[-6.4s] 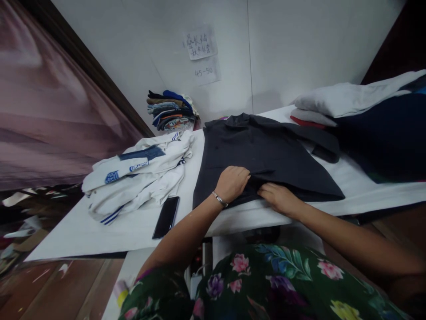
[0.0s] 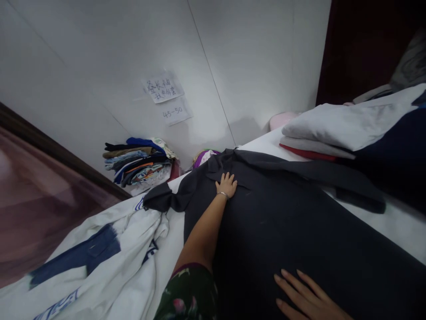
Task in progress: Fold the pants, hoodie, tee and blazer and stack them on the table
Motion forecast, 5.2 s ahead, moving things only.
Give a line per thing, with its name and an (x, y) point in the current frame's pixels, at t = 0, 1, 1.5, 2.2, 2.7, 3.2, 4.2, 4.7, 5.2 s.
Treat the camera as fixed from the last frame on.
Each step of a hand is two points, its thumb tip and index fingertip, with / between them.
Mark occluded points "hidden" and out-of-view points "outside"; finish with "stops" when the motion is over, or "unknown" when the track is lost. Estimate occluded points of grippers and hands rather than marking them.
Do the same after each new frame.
dark gray blazer: (273, 227) (273, 227) (273, 227) (267, 229) (267, 237) (264, 235) (266, 251) (270, 264) (265, 250)
left hand: (236, 181)/(234, 175) (263, 214)/(252, 199) (259, 218)/(247, 204) (203, 257)/(193, 248) outside outside outside outside outside

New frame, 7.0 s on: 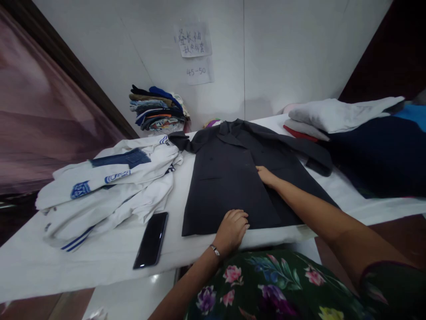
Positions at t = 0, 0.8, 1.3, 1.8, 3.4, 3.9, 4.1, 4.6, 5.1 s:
dark gray blazer: (245, 172) (248, 174) (248, 174) (248, 174) (249, 180) stops
left hand: (248, 226)/(250, 227) (246, 216)/(243, 199) (237, 170)/(234, 165) (245, 157)/(239, 151) (254, 161)/(246, 155) stops
right hand: (248, 167)/(245, 172) (242, 185)/(241, 174) (242, 177)/(243, 167) (256, 169)/(254, 159) (272, 142)/(275, 136) unknown

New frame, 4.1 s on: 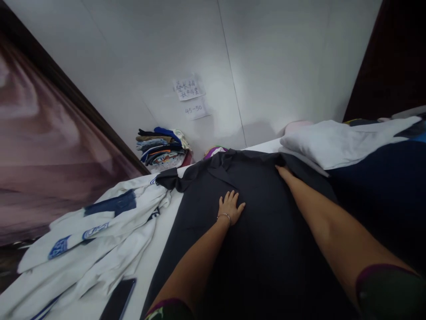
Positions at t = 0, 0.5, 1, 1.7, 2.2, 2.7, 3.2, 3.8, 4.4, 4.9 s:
dark gray blazer: (246, 220) (249, 219) (249, 219) (249, 219) (245, 217) (240, 215) (238, 223) stops
right hand: (269, 163)/(271, 160) (257, 188)/(254, 177) (258, 185)/(260, 180) (234, 198)/(235, 189) (234, 198)/(235, 189) (234, 199)/(235, 189) (233, 198)/(235, 189) (233, 195)/(234, 186) (300, 201)/(300, 184) (326, 193)/(325, 187)

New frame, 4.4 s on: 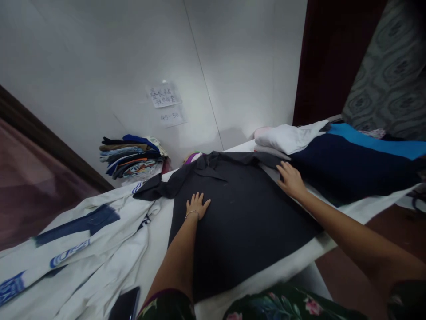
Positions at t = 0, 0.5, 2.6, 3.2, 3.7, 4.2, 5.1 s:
dark gray blazer: (234, 210) (235, 208) (219, 219) (220, 220) (222, 218) stops
left hand: (209, 200)/(202, 194) (225, 200)/(224, 196) (184, 156)/(184, 153) (188, 159)/(188, 157) (220, 202)/(221, 199) (248, 228)/(245, 222) (253, 227)/(251, 220)
right hand: (276, 179)/(275, 167) (291, 168)/(290, 166) (245, 228)/(238, 222) (221, 193)/(222, 184) (236, 170)/(230, 174) (228, 171)/(229, 169) (231, 168)/(235, 166)

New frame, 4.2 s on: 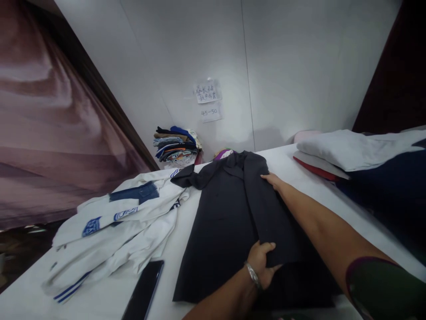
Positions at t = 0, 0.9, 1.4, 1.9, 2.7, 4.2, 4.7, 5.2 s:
dark gray blazer: (243, 222) (243, 218) (246, 222) (249, 218) (248, 217) (232, 233) (269, 231) (269, 242)
left hand: (274, 246)/(271, 237) (282, 248)/(280, 238) (316, 284)/(305, 255) (349, 300)/(307, 253) (337, 298)/(305, 251) outside outside/(225, 318) outside/(227, 318)
right hand: (259, 174)/(260, 172) (262, 171)/(266, 170) (263, 177)/(268, 179) unknown

